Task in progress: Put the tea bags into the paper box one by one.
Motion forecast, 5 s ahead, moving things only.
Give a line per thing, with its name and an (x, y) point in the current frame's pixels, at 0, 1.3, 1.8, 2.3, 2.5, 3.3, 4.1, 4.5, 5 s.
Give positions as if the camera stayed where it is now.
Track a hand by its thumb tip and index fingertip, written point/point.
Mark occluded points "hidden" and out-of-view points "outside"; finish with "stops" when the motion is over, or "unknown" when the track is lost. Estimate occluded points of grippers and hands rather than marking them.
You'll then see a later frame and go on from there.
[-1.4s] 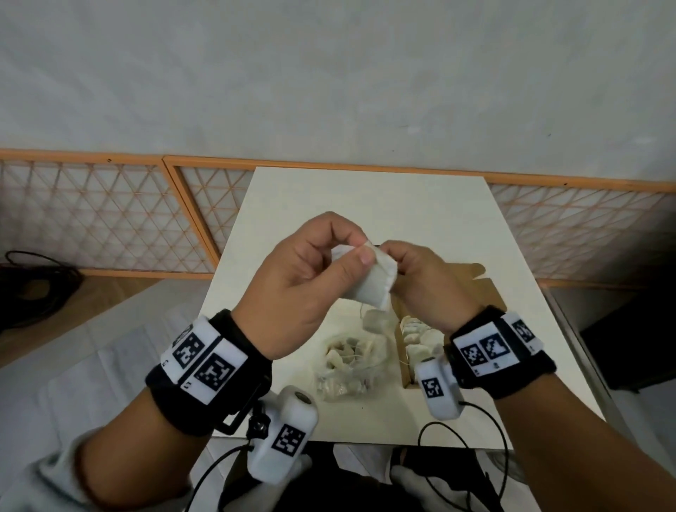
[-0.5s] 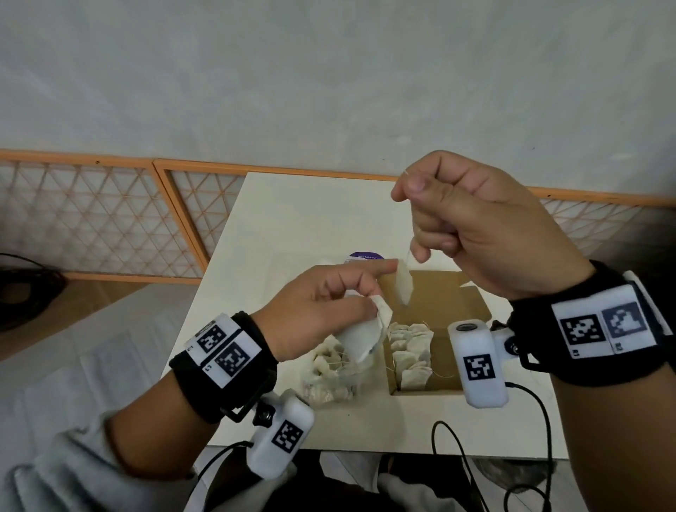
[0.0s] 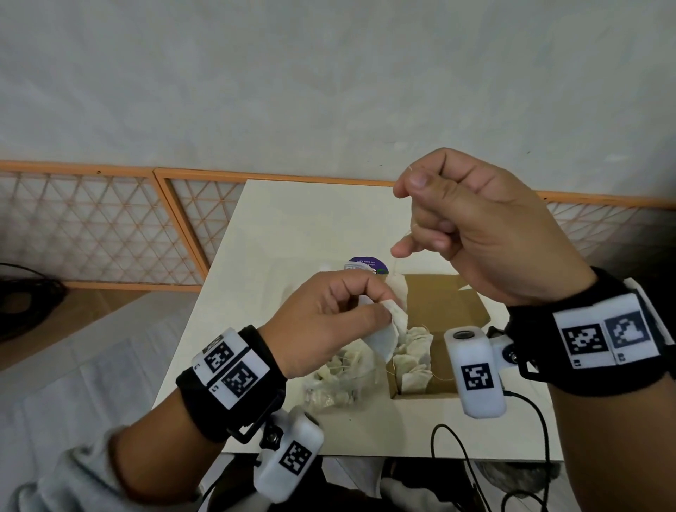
white tea bag stack: (381, 335) (358, 300) (353, 300) (397, 297) (458, 298) (421, 357) hidden hidden hidden
left hand: (388, 310)/(392, 314) (352, 281)/(353, 290) (356, 271)/(341, 293) (372, 294)/(364, 281) (348, 326)/(342, 323) (331, 370)/(327, 369) (340, 360)/(332, 360) (334, 312)/(320, 319) (335, 307)/(322, 317)
right hand: (409, 181)/(400, 198) (370, 264)/(369, 291) (356, 280)/(353, 288) (400, 300)/(393, 297) (465, 300)/(482, 312) (418, 362)/(438, 366) (345, 353)/(341, 337) (328, 352)/(325, 338) (327, 328)/(327, 334)

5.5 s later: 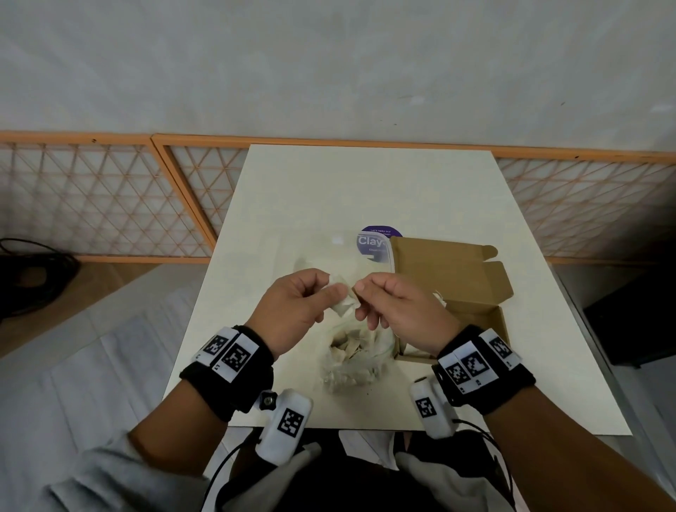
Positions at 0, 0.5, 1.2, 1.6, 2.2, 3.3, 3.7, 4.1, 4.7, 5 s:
white tea bag stack: (343, 299) (307, 310) (311, 292) (302, 306) (362, 336) (348, 302) (338, 287) (339, 289) (331, 300) (344, 292)
white tea bag: hidden hidden hidden (380, 349) (387, 307) (366, 274) hidden hidden hidden hidden
left hand: (343, 286)/(335, 298) (304, 294)/(293, 303) (308, 294)/(317, 289) (305, 292)/(310, 303) (365, 319)/(370, 326) (347, 289)/(349, 295) (350, 273)/(348, 263) (345, 279)/(347, 272) (344, 285)/(338, 287) (353, 291)/(344, 287)
right hand: (360, 285)/(357, 306) (341, 350)/(335, 340) (365, 335)/(367, 337) (384, 310)/(370, 300) (404, 293)/(380, 273) (375, 269)/(376, 280) (365, 261)/(363, 280) (361, 269)/(360, 284) (376, 248)/(371, 264) (357, 252)/(353, 264)

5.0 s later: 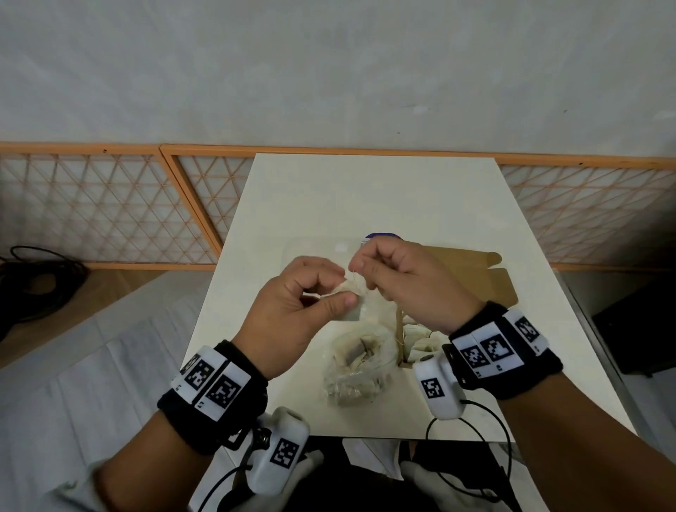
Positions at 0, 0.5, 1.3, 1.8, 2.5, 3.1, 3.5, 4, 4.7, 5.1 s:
white tea bag stack: (346, 299) (313, 294) (302, 298) (365, 296) (394, 307) (382, 300) (468, 312) (452, 346) (447, 336) (439, 338)
white tea bag: hidden (352, 350) (352, 333) (391, 294) hidden hidden hidden hidden hidden hidden
left hand: (356, 298)/(347, 293) (320, 288)/(314, 280) (310, 287)/(306, 283) (371, 306)/(358, 302) (405, 299)/(394, 297) (395, 299)/(383, 291) (375, 326)/(372, 318) (427, 366)/(427, 358) (433, 367)/(416, 359) (425, 347)/(414, 352)
right hand: (360, 259)/(356, 271) (359, 327)/(360, 338) (356, 324)/(357, 327) (405, 279)/(406, 286) (417, 284)/(414, 292) (375, 313)/(377, 321) (469, 315)/(492, 331) (458, 356)/(474, 363) (443, 352)/(461, 323) (439, 353)/(445, 349)

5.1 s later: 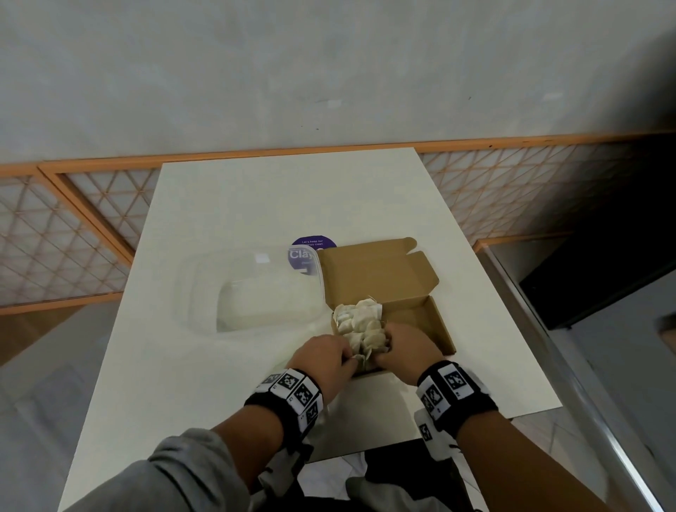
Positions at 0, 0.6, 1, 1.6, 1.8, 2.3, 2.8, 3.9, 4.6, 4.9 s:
white tea bag stack: hidden hidden hidden hidden (284, 364) (291, 333) (269, 344) (249, 310) (225, 336) (245, 350)
white tea bag: hidden hidden hidden hidden hidden hidden hidden hidden (297, 340) (290, 322)
left hand: (357, 354)/(348, 360) (310, 345)/(304, 353) (276, 390)/(264, 398) (250, 377)/(273, 357) (254, 371)/(271, 357) (285, 355)/(276, 315) (269, 348)/(262, 330) (258, 304)/(255, 305) (237, 320)/(231, 327) (259, 349)/(242, 350)
right hand: (374, 356)/(380, 350) (375, 338)/(379, 330) (291, 382)/(304, 384) (303, 366)/(303, 369) (295, 356)/(302, 358) (296, 325)/(307, 331) (296, 346)/(314, 350) (297, 301)/(287, 298) (299, 337)/(303, 340) (292, 313)/(288, 314)

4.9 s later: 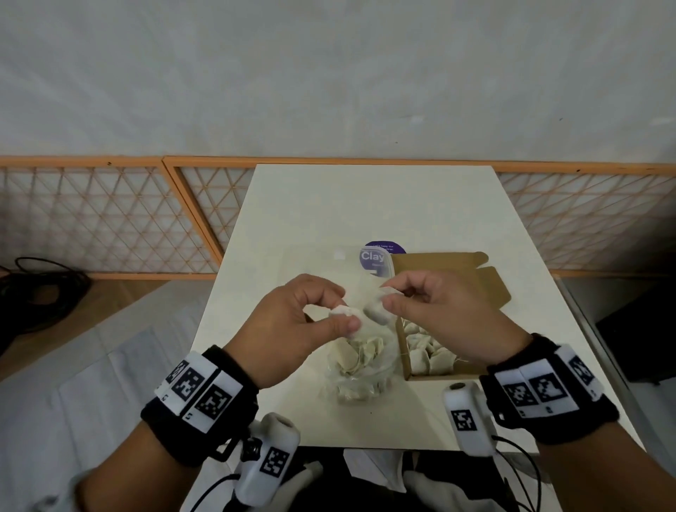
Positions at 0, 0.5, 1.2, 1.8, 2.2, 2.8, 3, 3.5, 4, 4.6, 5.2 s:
white tea bag stack: (345, 321) (368, 332) (376, 302) (335, 298) (336, 311) (334, 316) (348, 314) (343, 306) (351, 304) (353, 303) (367, 305)
white tea bag: (381, 306) (381, 296) (381, 281) hidden hidden hidden hidden hidden hidden hidden hidden
white tea bag: hidden hidden hidden hidden hidden (368, 296) (376, 296) (378, 287) (386, 280) (390, 282) hidden
left hand: (358, 322)/(343, 321) (378, 321)/(365, 319) (383, 306)/(374, 306) (340, 287)/(337, 285) (344, 309)/(343, 308) (342, 300)/(340, 297) (358, 300)/(355, 297) (350, 295)/(345, 295) (362, 293)/(353, 291) (360, 287)/(358, 282) (378, 290)/(371, 284)
right hand: (384, 299)/(380, 299) (394, 280)/(381, 254) (396, 279)/(389, 259) (358, 320)/(354, 322) (345, 353)/(349, 354) (385, 292)/(378, 313) (384, 290)/(369, 307) (395, 276)/(379, 293) (383, 285)/(371, 290) (401, 273)/(381, 292) (386, 295)/(376, 301)

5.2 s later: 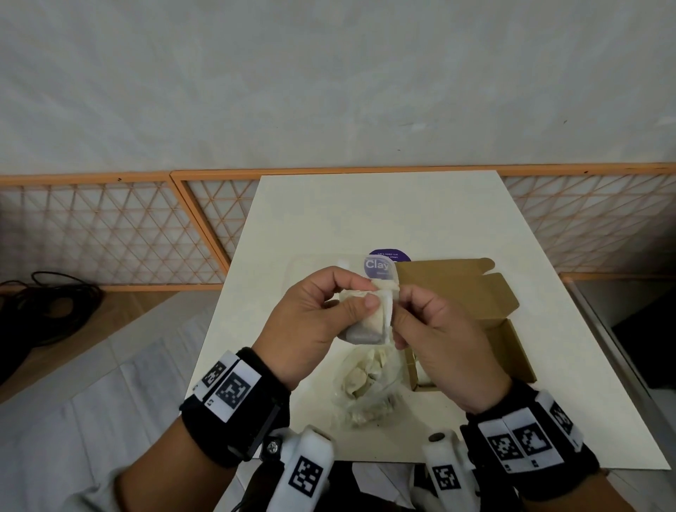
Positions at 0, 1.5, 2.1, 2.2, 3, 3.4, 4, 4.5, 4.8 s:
white tea bag stack: (367, 318) (463, 329) (468, 323) (468, 323) hidden hidden hidden hidden hidden
white tea bag: hidden hidden hidden hidden (387, 349) (380, 337) (379, 333) (392, 344) (395, 337)
left hand: (378, 302)/(371, 296) (351, 370)/(347, 368) (347, 360)/(345, 359) (349, 357)/(349, 356) (369, 352)/(367, 330) (364, 337)/(370, 332) (373, 334)/(375, 325) (352, 317)/(355, 321) (346, 318)/(347, 316)
right hand: (387, 306)/(377, 313) (467, 335)/(469, 343) (406, 337)/(398, 339) (374, 358)/(364, 357) (400, 326)/(392, 336) (390, 327)/(387, 322) (397, 325)/(385, 320) (401, 333)/(393, 325) (406, 323)/(401, 326)

